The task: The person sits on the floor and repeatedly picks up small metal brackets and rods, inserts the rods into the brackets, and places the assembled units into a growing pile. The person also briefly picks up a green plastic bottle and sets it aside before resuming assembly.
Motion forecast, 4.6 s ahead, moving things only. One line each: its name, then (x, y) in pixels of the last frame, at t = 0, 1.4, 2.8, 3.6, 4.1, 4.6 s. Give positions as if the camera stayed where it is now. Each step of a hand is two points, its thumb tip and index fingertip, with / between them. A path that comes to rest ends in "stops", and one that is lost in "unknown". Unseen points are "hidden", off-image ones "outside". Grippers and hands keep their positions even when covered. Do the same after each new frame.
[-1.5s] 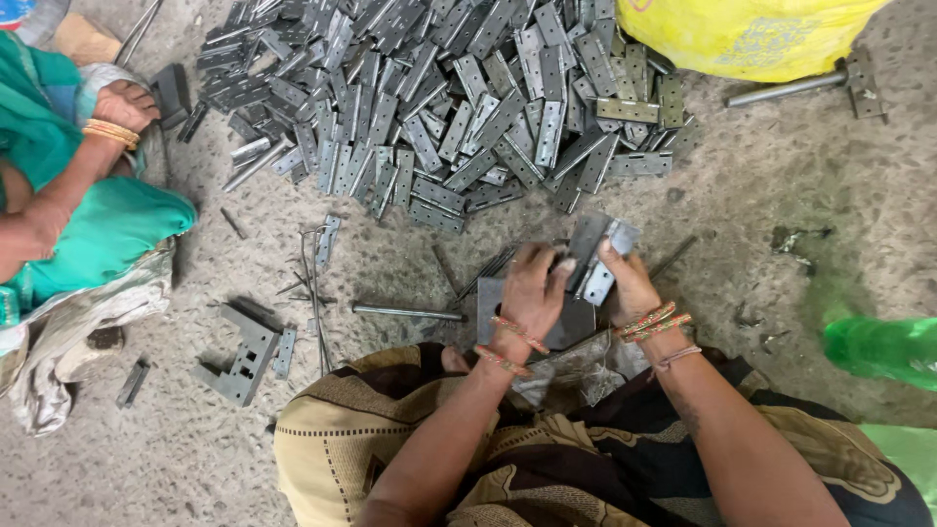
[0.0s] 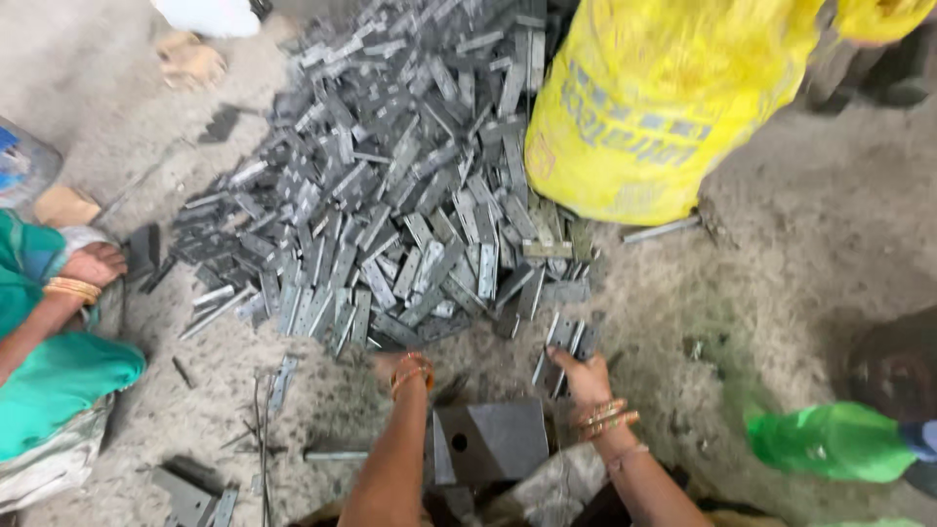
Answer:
stack of metal hinges: (567, 356) (579, 403) (529, 456) (547, 444) (542, 427) (543, 428)
steel hinge: (387, 346) (472, 425) (487, 458) hidden hidden hidden
steel hinge: (395, 328) (395, 328) (395, 328) (395, 328) (384, 320) (432, 355)
left hand: (412, 356)/(374, 363) (478, 447)/(465, 427) (494, 454)/(484, 431) (418, 345)/(384, 344) (416, 325)/(373, 327) (440, 375)/(436, 382)
right hand: (552, 351)/(554, 347) (567, 392)/(568, 393) (548, 450)/(541, 454) (536, 433)/(540, 430) (524, 418)/(531, 418) (524, 414)/(535, 421)

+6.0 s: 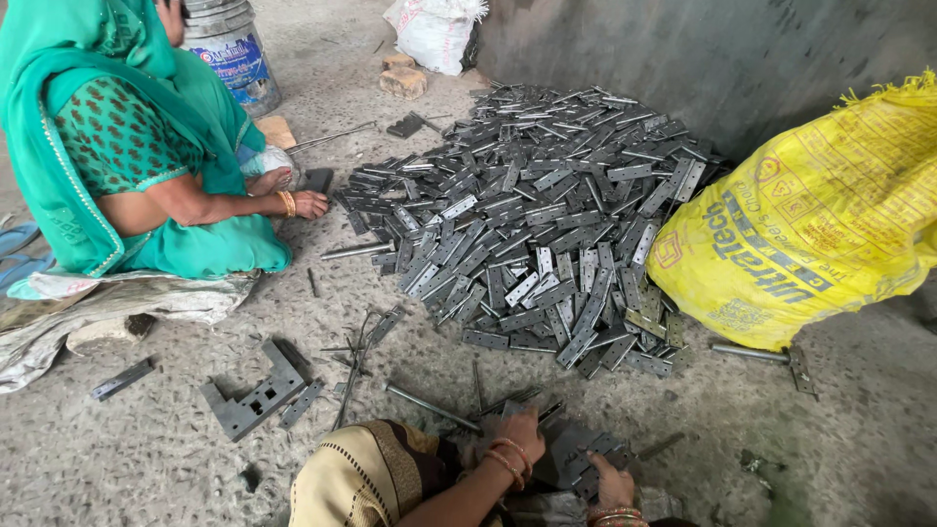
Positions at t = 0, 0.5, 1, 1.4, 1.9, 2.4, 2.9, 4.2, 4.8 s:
stack of metal hinges: (589, 460) (588, 483) (596, 485) (589, 479) (576, 479) (599, 474) (593, 464) (604, 461) (600, 478)
steel hinge: (546, 416) (576, 471) hidden hidden hidden hidden hidden hidden hidden
steel hinge: (486, 340) (486, 340) (486, 340) (486, 340) (486, 340) (486, 340) (487, 337) (559, 362) (556, 424)
left hand: (538, 428)/(534, 414) (573, 491)/(563, 467) (568, 476)/(554, 467) (555, 462)/(553, 453) (542, 452)/(541, 447) (551, 436)/(549, 421) (490, 344)/(494, 332) (548, 379)/(543, 364) (551, 445)/(541, 419)
right hand: (589, 441)/(590, 458) (590, 451)/(611, 491) (585, 458)/(589, 481) (582, 464)/(584, 481) (588, 459)/(576, 479) (591, 457)/(594, 454) (583, 455)/(586, 452) (596, 441)/(598, 443) (586, 445)/(590, 463)

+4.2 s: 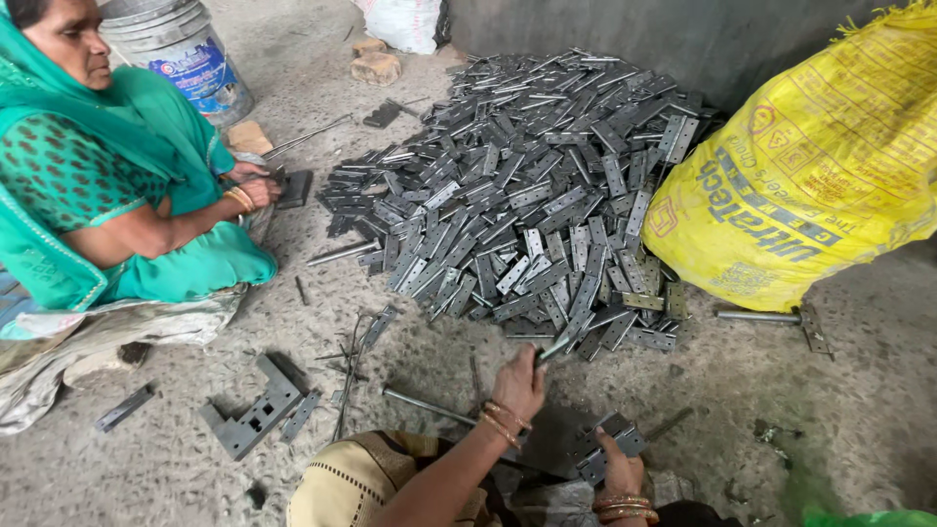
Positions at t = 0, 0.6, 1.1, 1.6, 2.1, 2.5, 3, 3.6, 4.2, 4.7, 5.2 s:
stack of metal hinges: (609, 446) (605, 465) (595, 464) (587, 465) (593, 456) (610, 443) (580, 418) (576, 428) (579, 428) (576, 427) (567, 439)
long steel bolt: (430, 407) (430, 407) (430, 407) (430, 407) (430, 407) (430, 407) (430, 407) (430, 407) (408, 399) (419, 398) (517, 360)
steel hinge: (553, 350) (558, 414) (572, 463) hidden hidden hidden hidden hidden hidden hidden hidden
left hand: (543, 368)/(536, 354) (552, 435)/(541, 409) (557, 464)/(555, 452) (546, 453)/(547, 440) (539, 438)/(547, 422) (573, 436)/(562, 422) (559, 435)/(561, 403) (505, 407)/(492, 384) (459, 406)/(452, 409) (455, 391)/(453, 394) (507, 412)/(505, 404)
right hand: (599, 426)/(602, 428) (588, 433)/(594, 451) (582, 446)/(587, 445) (584, 453)/(587, 447) (602, 439)/(592, 454) (603, 430)/(606, 426) (558, 423)/(567, 403) (555, 430)/(565, 408) (558, 431)/(571, 407) (552, 429)/(563, 409) (544, 446)/(558, 422)

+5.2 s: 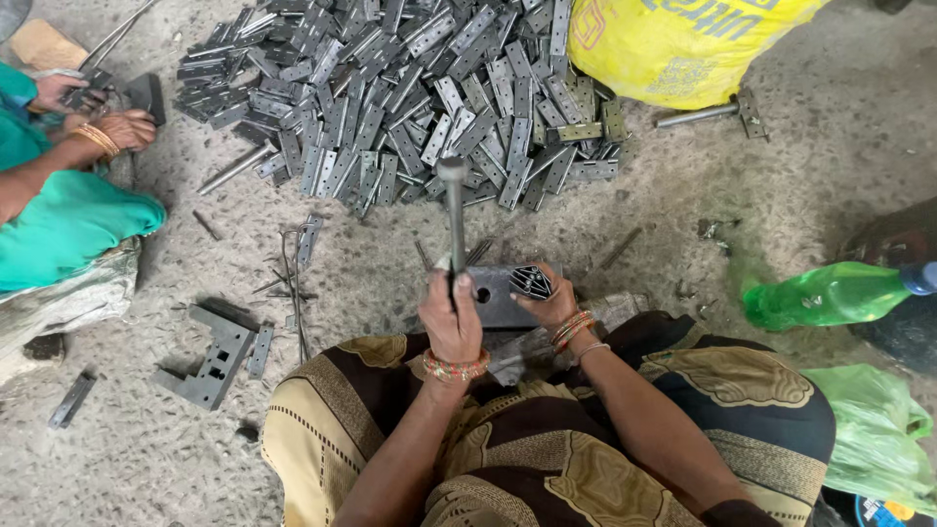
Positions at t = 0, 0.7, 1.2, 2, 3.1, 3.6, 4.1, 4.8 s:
long steel bolt: (455, 222) (520, 280) (510, 272) (519, 285) (513, 273) (522, 274) (510, 274) (543, 266)
left hand: (462, 277)/(460, 270) (502, 322)/(495, 301) (497, 325)/(491, 308) (499, 317)/(493, 304) (499, 308)/(493, 300) (509, 302)/(504, 290) (501, 294)/(496, 286) (515, 304)/(510, 291)

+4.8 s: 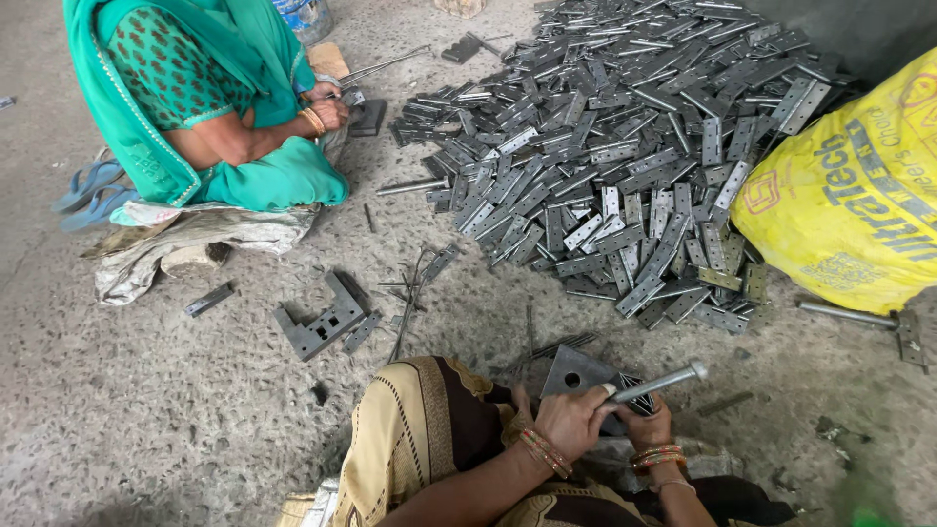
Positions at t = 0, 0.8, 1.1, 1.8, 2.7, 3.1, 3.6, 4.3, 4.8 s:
stack of metal hinges: (634, 395) (638, 389) (638, 391) (638, 406) (877, 518) outside hidden hidden hidden
long steel bolt: (654, 385) (609, 358) (526, 326) (523, 328) (509, 337) (507, 335) (515, 342) stops
left hand: (607, 408)/(605, 393) (584, 371)/(583, 377) (536, 342)/(536, 348) (542, 352)/(524, 341) (531, 383)/(532, 379) (533, 386)/(532, 384) (547, 392)/(547, 391) (628, 332)/(615, 314) (636, 323)/(622, 288)
right hand: (611, 395)/(619, 383) (614, 390)/(627, 378) (616, 398)/(642, 387) (632, 384)/(631, 387) outside/(892, 503) outside (811, 414)/(806, 395) (691, 373)/(697, 368) (681, 370)/(689, 363)

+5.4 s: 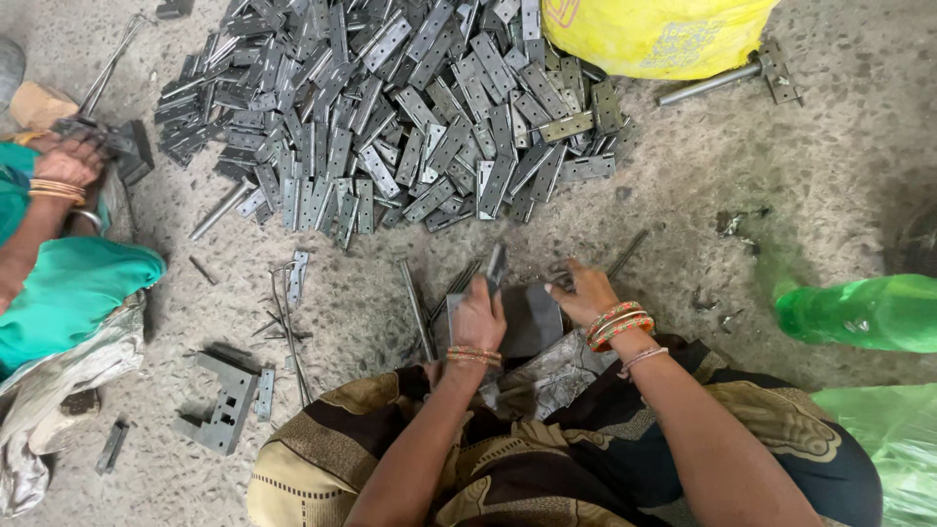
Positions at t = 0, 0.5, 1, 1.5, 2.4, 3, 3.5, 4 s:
steel hinge: (495, 268) (550, 277) (540, 282) (575, 270) stops
dark steel hinge: (495, 187) (495, 187) (495, 187) (495, 187) (488, 202) (462, 234) (513, 307) (509, 307)
left hand: (497, 295)/(481, 284) (542, 308)/(532, 293) (519, 292)/(527, 298) (516, 236)/(504, 233) (486, 222)/(464, 204) (453, 268)/(451, 261) (493, 313)/(485, 303) (487, 315)/(487, 305)
right hand: (551, 288)/(561, 269) (549, 275)/(562, 265) (557, 279)/(558, 254) (568, 256)/(574, 248) (578, 250)/(580, 252) (578, 257)/(586, 252) stops

